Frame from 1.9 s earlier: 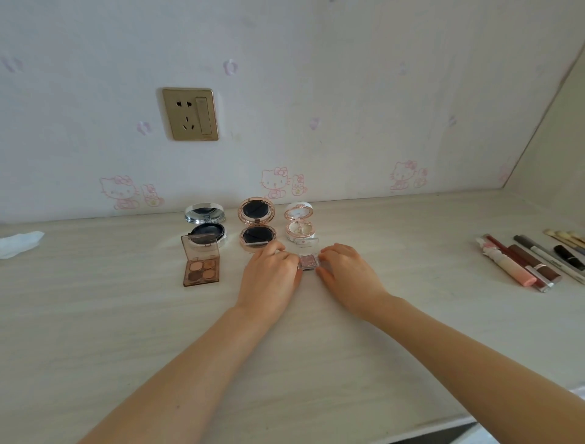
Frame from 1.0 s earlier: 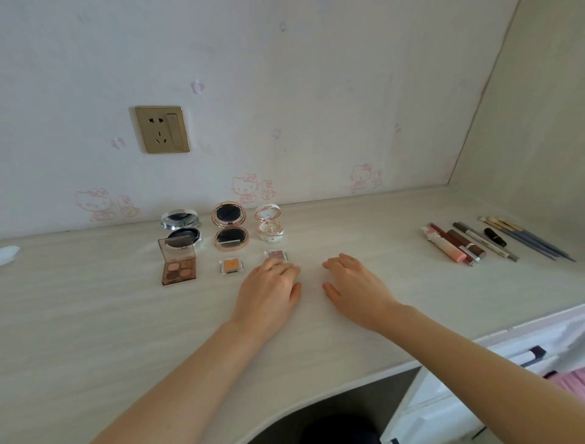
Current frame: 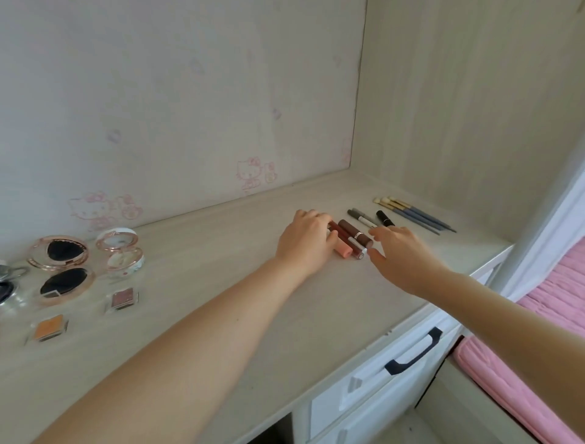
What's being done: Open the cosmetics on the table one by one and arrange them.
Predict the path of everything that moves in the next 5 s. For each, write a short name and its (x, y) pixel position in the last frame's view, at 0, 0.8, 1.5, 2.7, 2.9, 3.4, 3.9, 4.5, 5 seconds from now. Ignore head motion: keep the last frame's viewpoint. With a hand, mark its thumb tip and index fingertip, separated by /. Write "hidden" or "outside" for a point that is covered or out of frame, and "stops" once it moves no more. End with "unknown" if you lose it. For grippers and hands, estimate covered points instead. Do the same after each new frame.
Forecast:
brown lipstick: (360, 237) (363, 225) (302, 250) (14, 376) (11, 392) (58, 380) (51, 389) (22, 414) (25, 402)
brown lipstick cap: (349, 228) (352, 211) (282, 235) (3, 350) (27, 371) (53, 381) (43, 392) (15, 412) (8, 408)
left hand: (333, 227)/(330, 220) (352, 202)/(347, 200) (282, 230)/(274, 225) (17, 373)/(11, 354) (37, 385)/(29, 370) (35, 395)/(49, 395) (43, 404)/(40, 397) (42, 412)/(9, 427) (32, 404)/(25, 402)
right hand: (372, 244)/(372, 239) (369, 229)/(365, 224) (311, 259)/(308, 251) (39, 386)/(36, 368) (30, 377)/(42, 323) (57, 384)/(67, 364) (53, 387)/(71, 373) (47, 396)/(67, 378) (39, 392)/(57, 371)

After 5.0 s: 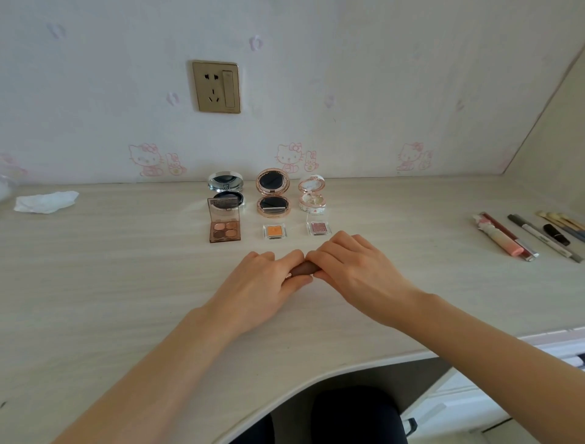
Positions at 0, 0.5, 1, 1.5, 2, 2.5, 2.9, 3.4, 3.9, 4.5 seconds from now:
brown lipstick: (296, 270) (291, 256) (293, 247) (321, 246) (348, 186) (343, 188) stops
brown lipstick cap: (307, 267) (326, 240) (343, 237) (353, 243) (377, 198) (362, 199) (355, 194) stops
left hand: (312, 271)/(299, 269) (302, 256)/(298, 256) (294, 253)/(300, 252) (333, 255)/(323, 251) (355, 192)/(344, 193) (349, 195)/(339, 193) (344, 200)/(338, 193) (342, 201)/(338, 191) (340, 174)/(337, 175) (435, 231)/(438, 227)
right hand: (313, 266)/(311, 258) (328, 247)/(324, 239) (348, 236)/(337, 234) (357, 244)/(354, 226) (380, 201)/(375, 188) (363, 201)/(362, 190) (358, 203)/(354, 195) (352, 199)/(353, 189) (390, 213)/(390, 199) (505, 249)/(502, 222)

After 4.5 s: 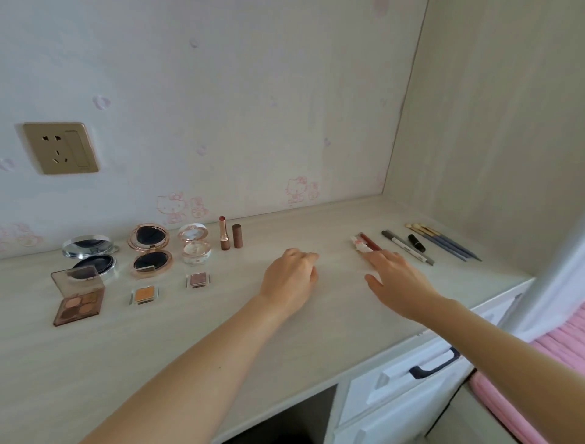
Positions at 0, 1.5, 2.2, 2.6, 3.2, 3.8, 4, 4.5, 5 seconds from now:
black lipstick: (420, 246) (425, 241) (381, 247) (291, 279) (169, 315) (157, 332) (160, 329) hidden hidden
black lipstick cap: (414, 240) (418, 237) (369, 243) (278, 284) (163, 299) (175, 323) (179, 324) (185, 322) (175, 328)
left hand: (309, 263)/(314, 257) (414, 232)/(411, 230) (359, 241)/(357, 236) (275, 294)/(274, 281) (168, 309)/(165, 297) (175, 329)/(177, 316) (170, 327)/(172, 315) (166, 331)/(167, 334) (175, 326)/(167, 331)
right hand: (366, 269)/(362, 244) (434, 243)/(431, 246) (389, 250)/(382, 243) (303, 277)/(297, 270) (181, 317)/(174, 315) (185, 312)/(181, 322) (188, 317)/(185, 317) (181, 324)/(186, 320) (175, 330)/(179, 323)

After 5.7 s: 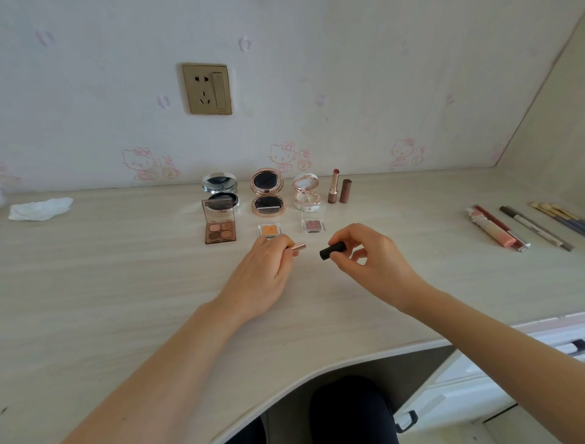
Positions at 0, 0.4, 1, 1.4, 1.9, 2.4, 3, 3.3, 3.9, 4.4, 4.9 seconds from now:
black lipstick: (295, 248) (303, 251) (357, 219) (349, 199) (342, 205) (340, 202) stops
black lipstick cap: (333, 250) (340, 254) (378, 224) (368, 206) (357, 206) (349, 203) stops
left hand: (290, 246)/(296, 255) (304, 257)/(307, 254) (367, 221)/(359, 223) (355, 200)/(345, 202) (350, 209)/(339, 206) (337, 207)/(336, 202) (331, 201)/(326, 200) (328, 195)/(325, 193) (383, 226)/(381, 216) (457, 237)/(454, 228) (468, 214)/(456, 202)
right hand: (333, 252)/(329, 245) (343, 258)/(336, 250) (377, 228)/(378, 219) (367, 208)/(366, 202) (356, 208)/(355, 202) (351, 205)/(352, 203) (350, 204)/(350, 198) (361, 207)/(362, 200) (439, 237)/(432, 223) (517, 240)/(507, 227) (512, 229)/(494, 198)

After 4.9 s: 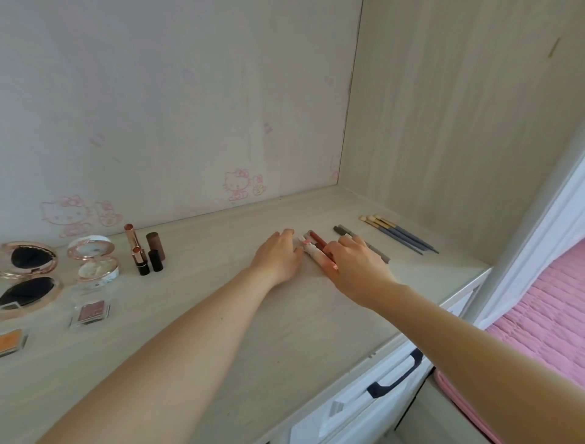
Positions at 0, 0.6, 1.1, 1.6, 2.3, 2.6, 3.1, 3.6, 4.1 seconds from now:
pink lip gloss with white decorative cap: (319, 257) (306, 254) (277, 267) (160, 303) (51, 328) (36, 351) (44, 374) (41, 373) (42, 381)
left hand: (297, 245)/(290, 232) (296, 246)/(290, 236) (259, 257)/(249, 254) (123, 308)/(131, 290) (35, 367)/(54, 333) outside/(19, 356) (7, 417)/outside outside/(1, 396) outside
right hand: (329, 258)/(305, 228) (331, 268)/(319, 251) (303, 287)/(291, 259) (174, 337)/(173, 320) (22, 391)/(43, 390) (21, 376)/(47, 358) outside/(28, 375) (5, 392)/(16, 381) (19, 392)/(14, 387)

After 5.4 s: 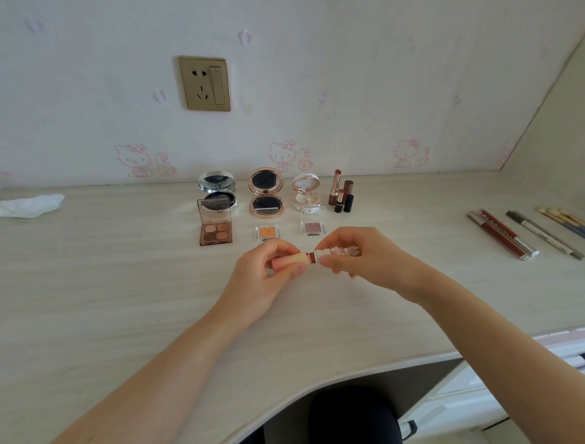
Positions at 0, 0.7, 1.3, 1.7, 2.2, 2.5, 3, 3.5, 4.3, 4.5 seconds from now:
pink lip gloss with white decorative cap: (313, 258) (316, 255) (327, 253) (358, 249) (352, 241) (344, 239) stops
left hand: (304, 264)/(302, 254) (308, 265)/(304, 259) (314, 273)/(316, 254) (369, 286)/(373, 257) (366, 270)/(371, 245) (358, 261)/(358, 245) (359, 262)/(361, 241) (358, 262)/(361, 245) (451, 248)/(455, 238) (466, 237)/(468, 224)
right hand: (319, 257)/(316, 254) (331, 253)/(330, 242) (347, 239)/(343, 235) (358, 226)/(355, 227) (347, 216)/(349, 222) (338, 219)/(342, 223) (345, 222)/(341, 223) (361, 221)/(356, 219) (502, 256)/(493, 243) (526, 253)/(516, 242)

